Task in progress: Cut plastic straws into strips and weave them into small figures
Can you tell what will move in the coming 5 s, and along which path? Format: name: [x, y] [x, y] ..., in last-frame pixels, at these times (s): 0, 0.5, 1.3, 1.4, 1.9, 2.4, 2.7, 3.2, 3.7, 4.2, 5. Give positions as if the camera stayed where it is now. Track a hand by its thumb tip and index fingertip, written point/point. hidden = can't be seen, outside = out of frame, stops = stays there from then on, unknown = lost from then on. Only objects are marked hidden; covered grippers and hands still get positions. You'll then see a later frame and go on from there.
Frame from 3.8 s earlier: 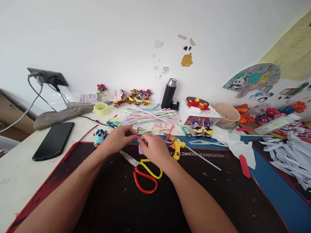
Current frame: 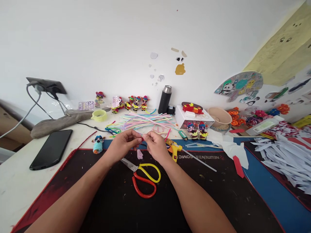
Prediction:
pink and purple woven straw piece: [142, 138] [141, 135] [141, 137] [141, 137] [147, 131] [152, 130] [150, 133] [143, 137] [137, 140] [142, 136] [153, 143]
red braided cord: [78, 148] [78, 148] [78, 148] [78, 148] [78, 148] [78, 148] [82, 144] [88, 138] [84, 141] [127, 166] [129, 144]
left hand: [144, 139]/[141, 139] [142, 135]/[137, 136] [141, 137]/[138, 137] [140, 137]/[138, 138] [139, 131]/[140, 132] [146, 131]/[144, 134] [111, 124]/[110, 125] [88, 140]/[83, 143] [91, 135]/[87, 144] [143, 143]/[140, 150] [137, 131]/[135, 137]
right hand: [143, 134]/[145, 142] [140, 136]/[141, 138] [139, 138]/[141, 145] [139, 139]/[141, 146] [149, 129]/[146, 135] [152, 126]/[149, 132] [152, 126]/[149, 133] [143, 133]/[143, 140] [135, 142]/[135, 148] [139, 136]/[139, 142] [154, 143]/[154, 147]

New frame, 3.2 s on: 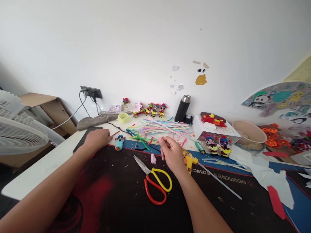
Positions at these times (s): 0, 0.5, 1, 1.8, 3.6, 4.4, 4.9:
pink and purple woven straw piece: [158, 142] [152, 144] [158, 140] [167, 149] [169, 154] stops
red braided cord: [113, 135] [111, 137] [142, 165] [145, 146] [144, 150] [144, 152] [150, 146]
yellow hot glue gun: [189, 159] [189, 159] [189, 159] [189, 159] [191, 159] [191, 161] [198, 153]
left hand: [112, 137]/[108, 139] [117, 133]/[112, 140] [159, 147]/[155, 153] [153, 135]/[151, 141] [155, 139]/[151, 144] [157, 142]/[153, 146] [158, 145]/[156, 148]
right hand: [159, 138]/[158, 145] [150, 145]/[150, 151] [155, 140]/[154, 145] [168, 149]/[168, 154] [189, 158]/[194, 164] [188, 163]/[193, 168] [196, 156]/[196, 161]

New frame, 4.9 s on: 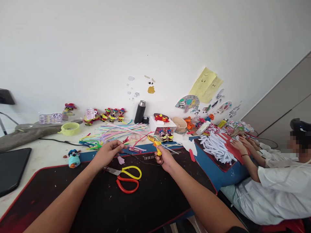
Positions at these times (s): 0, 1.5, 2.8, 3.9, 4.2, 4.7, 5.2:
red braided cord: [119, 148] [113, 146] stops
yellow hot glue gun: [156, 143] [140, 128] [141, 135] [140, 136] [139, 137] stops
left hand: [127, 144]/[124, 149] [121, 138]/[118, 144] stops
right hand: [155, 145]/[156, 149] [140, 127]/[134, 135] [133, 138]/[132, 147] [132, 139]/[133, 148] [132, 140]/[132, 149] [131, 141]/[132, 149] [130, 142]/[131, 150]

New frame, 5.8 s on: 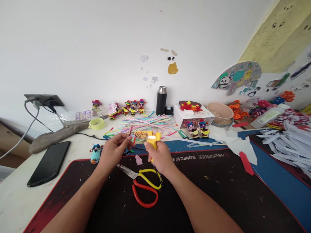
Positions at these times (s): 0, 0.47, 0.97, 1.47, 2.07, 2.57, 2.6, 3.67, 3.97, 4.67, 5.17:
red braided cord: [126, 146] [122, 144] [121, 146] [120, 145] [123, 155] [124, 154] [125, 154] [153, 141] [153, 143] [146, 148] [141, 155]
yellow hot glue gun: [151, 138] [154, 137] [177, 153] [182, 155] stops
small pale pink piece: [138, 160] [138, 160] [138, 160] [138, 160] [138, 160] [138, 160] [138, 160] [138, 160] [139, 160] [135, 144] [128, 137]
left hand: [134, 136]/[132, 141] [131, 134]/[129, 140] [129, 135]/[129, 140] [128, 136]/[129, 141] [125, 142]/[130, 143] [121, 137]/[125, 139] [122, 137]/[126, 139] [131, 140]/[132, 137] [140, 155]/[141, 152] [140, 146]/[135, 146] [131, 137]/[131, 136]
right hand: [144, 142]/[148, 152] [148, 139]/[147, 146] [175, 146]/[172, 157] [179, 148]/[177, 161] [143, 153]/[146, 157] [120, 141]/[124, 149] [120, 141]/[125, 149] [150, 129]/[149, 135] [150, 129]/[149, 136] [142, 136]/[143, 143] [136, 147]/[139, 153]

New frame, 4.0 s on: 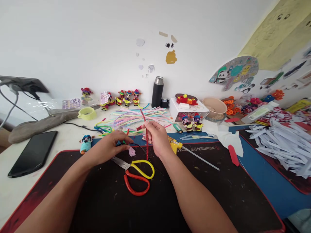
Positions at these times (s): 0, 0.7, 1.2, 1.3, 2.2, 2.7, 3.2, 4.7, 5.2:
red braided cord: [147, 135] [139, 140] [134, 146] [133, 146] [134, 146] [133, 148] [130, 151] stops
small pale pink piece: [132, 151] [128, 135] [120, 128] [120, 129] [121, 129] [122, 130] [121, 130] [126, 133] [127, 134]
left hand: [133, 146]/[134, 144] [132, 138]/[127, 138] [123, 128]/[123, 127] [123, 128]/[124, 127] [122, 127]/[123, 128] [123, 127]/[124, 129] [122, 126]/[121, 126] [128, 132]/[128, 127] [127, 133]/[128, 127]
right hand: [144, 121]/[143, 128] [135, 127]/[136, 135] [129, 138]/[132, 145] [129, 138]/[132, 145] [131, 140]/[132, 145] [130, 141]/[130, 146] [124, 142]/[126, 146] [126, 140]/[126, 141] [125, 139]/[126, 141]

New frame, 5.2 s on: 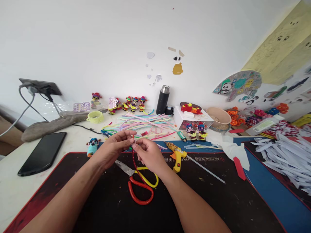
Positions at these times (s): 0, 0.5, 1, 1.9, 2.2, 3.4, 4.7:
red braided cord: [133, 157] [133, 158] [133, 158] [133, 159] [137, 159] [141, 164] [134, 151]
small pale pink piece: [133, 139] [135, 141] [133, 141] [130, 141] [129, 139] [125, 153] [130, 147]
left hand: [135, 139]/[135, 133] [134, 140]/[136, 133] [137, 143]/[137, 142] [135, 142]/[132, 145] [134, 138]/[130, 143] [134, 149]/[130, 151] [133, 147]/[131, 147]
right hand: [132, 144]/[132, 146] [134, 143]/[134, 147] [133, 143]/[134, 146] [131, 147]/[131, 149] [130, 147]/[131, 147] [130, 151]/[131, 154] [134, 150]/[132, 150]

